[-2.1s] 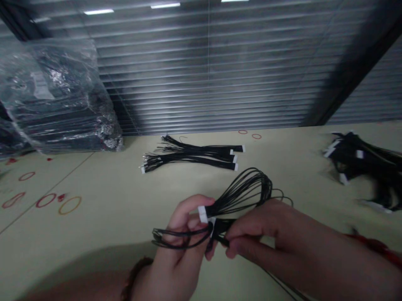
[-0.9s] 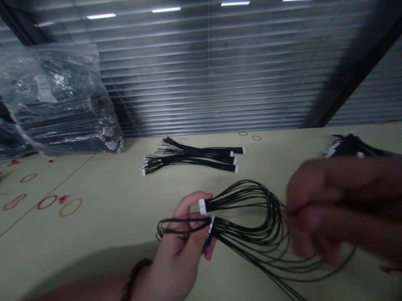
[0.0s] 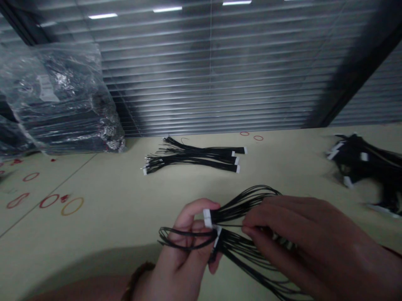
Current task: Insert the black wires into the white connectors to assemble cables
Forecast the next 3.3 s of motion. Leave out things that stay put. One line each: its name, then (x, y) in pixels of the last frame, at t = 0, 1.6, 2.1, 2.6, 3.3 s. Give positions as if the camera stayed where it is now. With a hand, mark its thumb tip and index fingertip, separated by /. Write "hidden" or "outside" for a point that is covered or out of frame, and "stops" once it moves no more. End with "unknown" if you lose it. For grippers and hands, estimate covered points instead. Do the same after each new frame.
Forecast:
black wire harness with white connectors: (232, 235) (236, 229) (239, 228) (239, 232) (234, 247)
left hand: (216, 227)/(219, 211) (211, 216)/(217, 203) (213, 213)/(215, 201) (213, 221)/(216, 207) (219, 243)/(227, 225)
right hand: (254, 229)/(246, 237) (265, 231)/(283, 256) unknown

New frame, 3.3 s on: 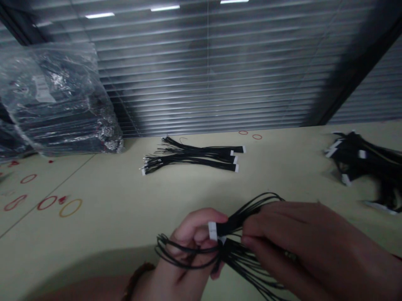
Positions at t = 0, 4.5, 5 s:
black wire harness with white connectors: (232, 245) (237, 262) (236, 266)
left hand: (217, 241)/(226, 223) (211, 265)/(226, 238) (222, 266)/(235, 244)

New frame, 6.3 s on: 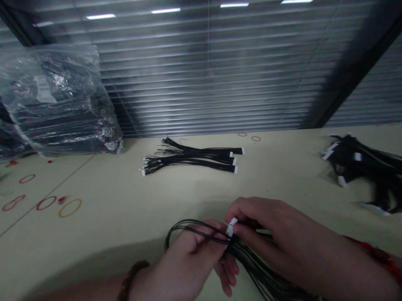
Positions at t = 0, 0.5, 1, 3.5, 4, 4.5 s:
black wire harness with white connectors: (239, 247) (233, 240) (229, 219) (226, 236) (229, 242) (228, 243)
left hand: (239, 235)/(238, 249) (224, 219)/(223, 200) (202, 205)/(202, 186) (202, 226)/(206, 207) (207, 237)/(212, 218) (221, 244)/(231, 222)
right hand: (238, 226)/(232, 236) (241, 217)/(220, 201) (281, 250)/(263, 263) unknown

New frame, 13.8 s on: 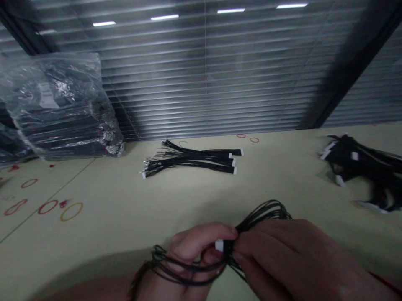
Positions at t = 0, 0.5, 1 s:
black wire harness with white connectors: (229, 247) (251, 255) hidden
left hand: (226, 251)/(241, 238) (232, 253)/(240, 207) (292, 228)/(251, 83)
right hand: (254, 247)/(239, 267) (244, 224)/(258, 237) unknown

